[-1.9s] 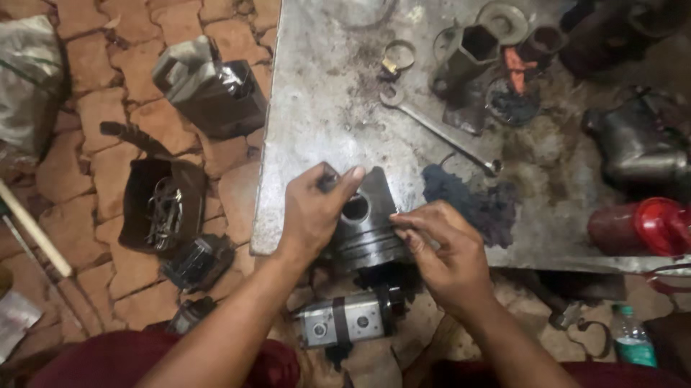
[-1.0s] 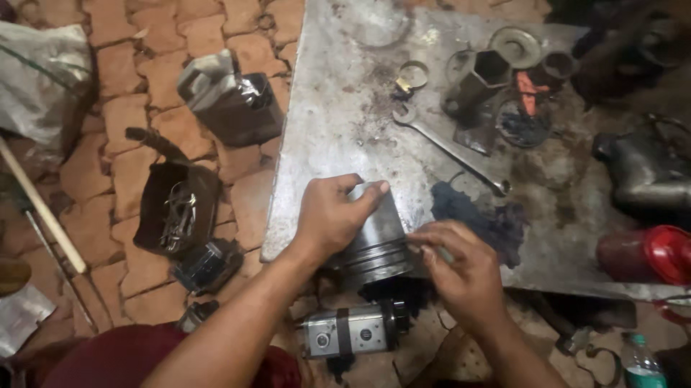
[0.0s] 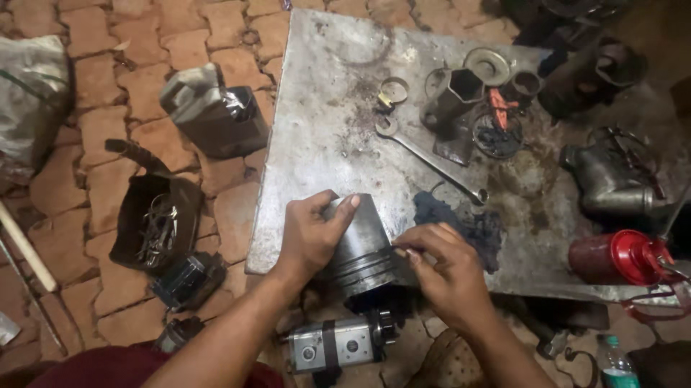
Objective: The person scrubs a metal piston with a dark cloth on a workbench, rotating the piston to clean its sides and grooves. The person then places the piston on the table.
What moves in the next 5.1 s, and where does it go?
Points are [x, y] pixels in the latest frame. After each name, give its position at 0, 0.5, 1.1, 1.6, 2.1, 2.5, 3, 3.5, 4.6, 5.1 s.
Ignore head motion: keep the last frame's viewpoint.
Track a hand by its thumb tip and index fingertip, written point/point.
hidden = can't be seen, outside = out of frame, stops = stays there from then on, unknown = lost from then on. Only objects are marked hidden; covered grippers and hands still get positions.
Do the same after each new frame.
small dark abrasive cloth: [404, 265] [408, 272] [382, 265] [400, 266] [387, 270] [394, 272] [402, 270] [408, 269] hidden [382, 279]
left hand: [355, 200]/[338, 221] [364, 202]/[340, 222] [377, 196]/[351, 201] [351, 194]/[339, 212] [363, 188]/[345, 209] [365, 188]/[349, 202] [364, 187]/[347, 203] [361, 188]/[347, 206] [364, 188]/[352, 197] [370, 186]/[358, 196]
right hand: [411, 256]/[398, 243] [415, 264]/[403, 252] [390, 266]/[383, 252] [407, 261]/[400, 253] [397, 272]/[387, 258] [404, 266]/[394, 251] [408, 265]/[400, 249] [418, 260]/[404, 248] [387, 290]/[370, 272] [403, 281]/[395, 266]

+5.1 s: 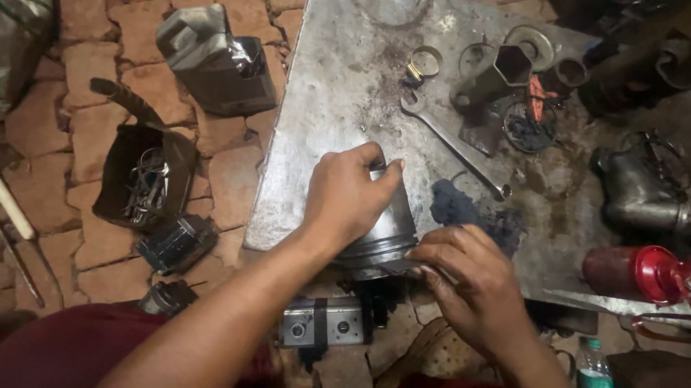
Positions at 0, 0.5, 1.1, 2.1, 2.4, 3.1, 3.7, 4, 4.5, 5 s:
grooved metal piston: [382, 224] [384, 225] [388, 227] [386, 230] [390, 226] [395, 228] [377, 238] [372, 242] [393, 245] [385, 241]
small dark abrasive cloth: [401, 266] [407, 264] [419, 266] [389, 266] [415, 261] [385, 272] [394, 274] [407, 276] [428, 277] [431, 274]
left hand: [400, 163]/[381, 171] [405, 165]/[388, 172] [406, 164]/[388, 168] [413, 165]/[395, 170] [428, 190]/[401, 181] [429, 195]/[406, 189] [417, 197]/[394, 190] [441, 205]/[400, 199] [428, 204]/[392, 205] [429, 212]/[389, 207]
right hand: [424, 271]/[417, 254] [421, 273]/[412, 255] [444, 268]/[435, 253] [400, 267]/[397, 255] [431, 260]/[419, 250] [405, 280]/[399, 263] [421, 280]/[405, 261] [377, 284]/[371, 270] [449, 279]/[434, 261] [377, 298]/[367, 284]

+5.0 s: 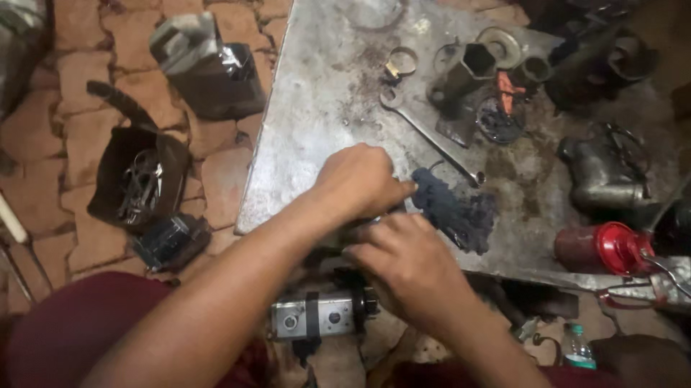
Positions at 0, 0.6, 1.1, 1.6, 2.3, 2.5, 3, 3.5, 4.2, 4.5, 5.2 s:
grooved metal piston: [373, 220] [368, 221] [366, 222] [367, 221] [372, 223] [360, 227] [359, 217] [367, 218] [368, 215] [367, 212] [361, 216]
small dark abrasive cloth: [415, 246] [418, 244] [404, 247] [394, 249] [448, 203] [452, 221] [435, 219] [426, 226] [425, 226] [426, 224] [408, 180]
left hand: [412, 190]/[376, 189] [397, 180]/[367, 185] [396, 180]/[369, 183] [402, 174]/[375, 180] [392, 176]/[366, 181] [370, 196]/[338, 196] [351, 181]/[332, 202] [375, 200]/[363, 216] [372, 198]/[368, 213] [374, 197]/[367, 210] [378, 203]/[347, 227]
right hand: [366, 267]/[356, 254] [427, 252]/[421, 237] [427, 256]/[416, 238] [414, 256]/[405, 236] [453, 216]/[454, 202] [465, 229]/[465, 214] [446, 248]/[439, 212] [417, 236]/[442, 198] [414, 233]/[433, 206] [412, 229]/[430, 203] [412, 198]/[424, 212]

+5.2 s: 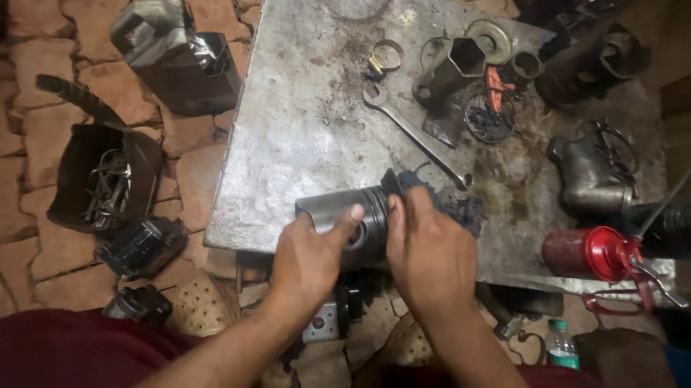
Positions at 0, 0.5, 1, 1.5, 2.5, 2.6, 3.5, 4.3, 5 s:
grooved metal piston: [343, 224] [343, 221] [341, 220] [340, 214] [346, 221] [343, 216] [346, 209] [346, 209] [340, 208]
small dark abrasive cloth: [391, 185] [389, 184] [388, 178] [387, 171] [394, 182] [405, 191] [395, 177] [402, 201] [385, 199]
left hand: [361, 211]/[330, 235] [357, 203]/[341, 226] [358, 212]/[346, 214] [360, 219]/[354, 207] [374, 251]/[354, 241] [362, 235]/[354, 222] [358, 189]/[338, 207] [352, 181]/[342, 209] [341, 173]/[347, 190]
right hand: [396, 205]/[410, 219] [392, 204]/[406, 214] [391, 193]/[404, 201] [390, 185]/[403, 190] [398, 196]/[411, 202] [396, 212]/[409, 219] [395, 199]/[408, 208] [397, 215]/[410, 224] [372, 211]/[386, 217]

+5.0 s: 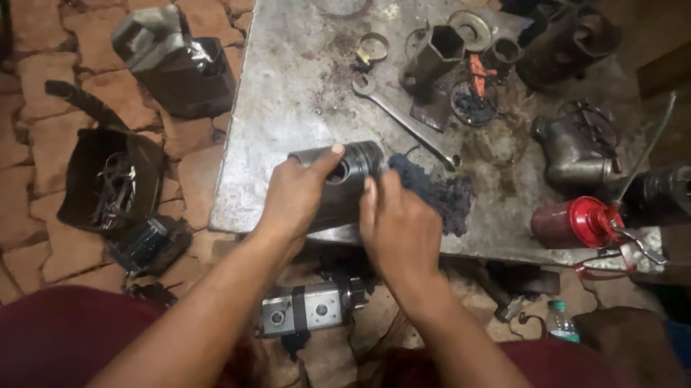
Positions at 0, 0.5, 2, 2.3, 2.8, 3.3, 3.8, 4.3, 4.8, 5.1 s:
grooved metal piston: [338, 183] [344, 181] [348, 188] [343, 184] [347, 183] [350, 181] [345, 180] [352, 180] [349, 187] [346, 182]
small dark abrasive cloth: [380, 175] [392, 201] [395, 206] [382, 140] [395, 151] [399, 159] [396, 161] [388, 221] [391, 217] [397, 193]
left hand: [338, 149]/[344, 168] [342, 157]/[341, 174] [336, 154]/[324, 182] [339, 153]/[322, 182] [346, 158]/[325, 178] [343, 155]/[325, 174] [342, 156]/[321, 179] [342, 147]/[320, 174] [342, 174]/[314, 184] [341, 169]/[329, 197]
right hand: [368, 186]/[381, 192] [381, 202]/[393, 210] [385, 210]/[399, 217] [380, 148]/[396, 152] [392, 159]/[408, 158] [388, 173]/[401, 177] [387, 180]/[399, 179] [382, 228]/[392, 232] [382, 225]/[391, 234] [387, 202]/[397, 208]

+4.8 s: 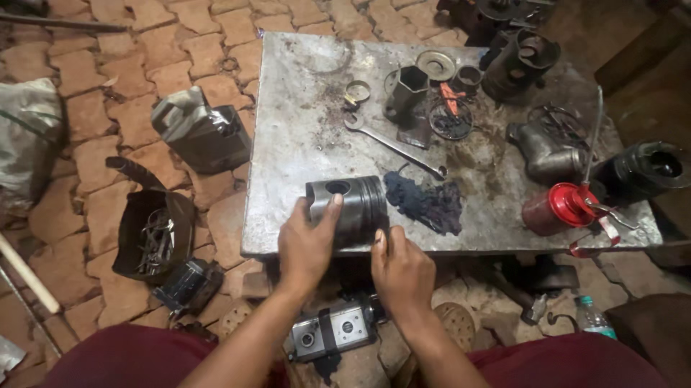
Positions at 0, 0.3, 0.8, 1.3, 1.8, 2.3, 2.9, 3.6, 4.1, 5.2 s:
grooved metal piston: [347, 208] [344, 205] [341, 195] [343, 195] [347, 197] [344, 195] [344, 192] stops
small dark abrasive cloth: [385, 228] [387, 208] [379, 209] [378, 211] [379, 179] [378, 179] [370, 184] [374, 194] [371, 161] [369, 155]
left hand: [339, 197]/[319, 211] [338, 194]/[332, 219] [324, 169]/[317, 194] [324, 165]/[318, 191] [328, 164]/[321, 192] [322, 164]/[322, 189] [322, 161]/[326, 181] [333, 171]/[333, 183] [328, 162]/[333, 180] [325, 158]/[331, 181]
right hand: [379, 236]/[388, 243] [379, 216]/[389, 220] [369, 212]/[379, 215] [368, 212]/[378, 212] [373, 192]/[385, 188] [371, 193]/[382, 194] [364, 200]/[374, 204] [368, 203]/[377, 209] [370, 177]/[380, 179] [369, 169]/[380, 167]

